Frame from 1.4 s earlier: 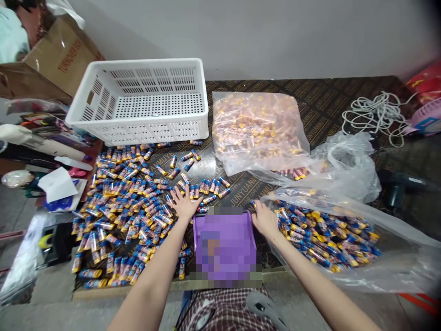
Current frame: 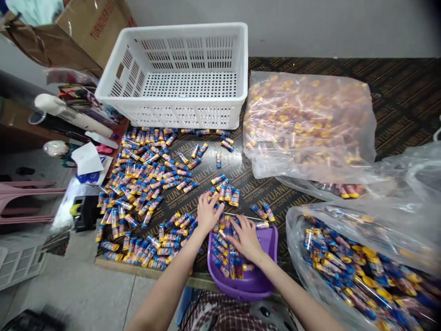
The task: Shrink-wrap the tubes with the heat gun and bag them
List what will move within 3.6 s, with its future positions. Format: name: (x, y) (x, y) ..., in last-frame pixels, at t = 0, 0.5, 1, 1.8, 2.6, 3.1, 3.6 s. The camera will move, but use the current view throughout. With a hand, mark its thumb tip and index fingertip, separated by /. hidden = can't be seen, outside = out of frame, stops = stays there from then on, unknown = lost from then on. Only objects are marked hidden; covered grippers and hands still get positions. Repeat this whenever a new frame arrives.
purple dustpan: (243, 258) (243, 258) (243, 258) (303, 292) outside hidden hidden
clear plastic bag of blue tubes: (365, 267) (365, 267) (365, 267) (365, 267) (371, 278) (359, 243) (348, 228)
left hand: (223, 207)/(220, 197) (210, 190)/(201, 181) (242, 223)/(245, 219) (297, 269)/(291, 242) outside (393, 272)/(371, 239) (145, 256)/(134, 248)
right hand: (228, 237)/(228, 222) (259, 195)/(261, 186) (251, 253)/(245, 237) outside/(392, 322) outside unknown

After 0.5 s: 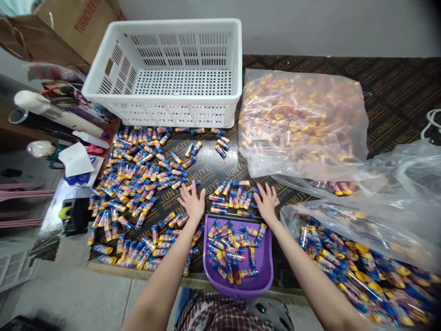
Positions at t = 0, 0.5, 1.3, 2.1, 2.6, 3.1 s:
purple dustpan: (238, 255) (238, 255) (299, 290) outside hidden hidden
clear plastic bag of blue tubes: (362, 262) (362, 262) (362, 262) (364, 273) (353, 239) (342, 224)
left hand: (206, 190)/(197, 181) (239, 223)/(242, 218) (293, 271)/(286, 244) outside (386, 270)/(365, 237) (140, 259)/(128, 251)
right hand: (255, 194)/(257, 185) (247, 252)/(242, 237) outside/(385, 317) outside unknown

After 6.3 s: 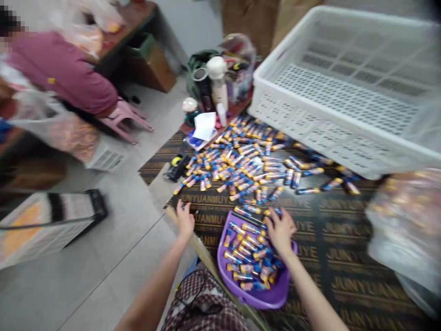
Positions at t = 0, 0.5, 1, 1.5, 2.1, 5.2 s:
heap of blue and yellow tubes: (245, 165) (245, 165) (250, 164) (249, 155) stops
left hand: (194, 212)/(199, 201) (230, 205)/(231, 192) (240, 168)/(232, 157) (265, 209)/(268, 199) (271, 257)/(274, 241) (220, 211)/(215, 199)
right hand: (273, 217)/(275, 210) (306, 235)/(309, 218) (314, 180)/(317, 173) (273, 212)/(277, 200) (264, 287)/(276, 269) unknown

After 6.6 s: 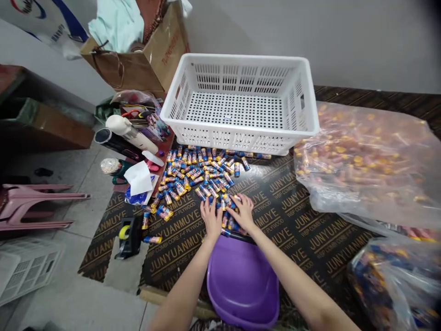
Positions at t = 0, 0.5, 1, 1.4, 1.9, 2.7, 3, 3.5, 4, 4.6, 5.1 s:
purple dustpan: (243, 279) (243, 279) (243, 279) (243, 279) (243, 279) (242, 277) (236, 280) (236, 269) stops
heap of blue and yellow tubes: (203, 179) (197, 177) (197, 177) (197, 177) (197, 177) (197, 177) (197, 177) (197, 177) (204, 171) (201, 164) (201, 164)
left hand: (220, 209)/(216, 200) (240, 279)/(245, 267) (212, 228)/(209, 228) (237, 269)/(237, 266) (153, 238)/(151, 229) (177, 221)/(172, 216) (187, 217)/(190, 214) (240, 293)/(244, 276) (184, 176)/(173, 172) (218, 206)/(214, 197) (238, 248)/(232, 231)
right hand: (230, 207)/(231, 196) (254, 302)/(247, 282) (288, 216)/(290, 210) (240, 214)/(244, 203) (232, 200)/(230, 191) (266, 263)/(275, 245) (254, 251)/(259, 234) (251, 199)/(251, 193) (248, 154)/(252, 151) (225, 206)/(226, 197) (240, 287)/(237, 264)

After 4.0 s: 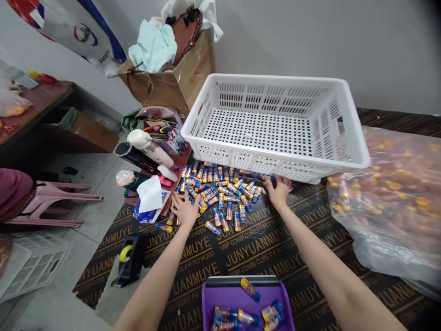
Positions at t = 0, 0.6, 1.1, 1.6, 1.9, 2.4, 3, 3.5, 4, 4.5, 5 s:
purple dustpan: (247, 307) (247, 307) (247, 307) (251, 325) outside hidden hidden outside outside outside outside
heap of blue and yellow tubes: (220, 193) (217, 184) stops
left hand: (198, 196)/(186, 190) (234, 238)/(229, 226) (257, 303)/(249, 275) outside outside unknown
right hand: (271, 179)/(275, 175) (242, 240)/(244, 228) outside/(256, 329) outside outside unknown

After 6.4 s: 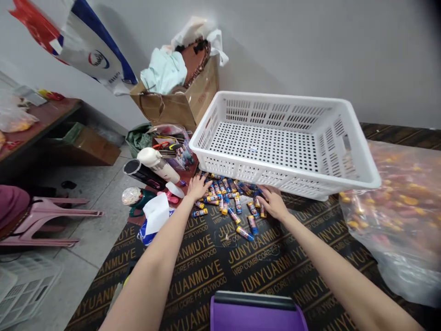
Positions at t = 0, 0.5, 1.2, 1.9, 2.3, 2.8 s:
heap of blue and yellow tubes: (233, 202) (237, 224) outside outside stops
left hand: (210, 181)/(207, 172) (236, 221)/(234, 211) outside outside/(189, 302) (204, 268)/(202, 251) (207, 206)/(202, 195)
right hand: (257, 197)/(256, 186) (242, 227)/(241, 210) outside (254, 324)/(247, 295) (274, 307)/(262, 281) (215, 202)/(215, 189)

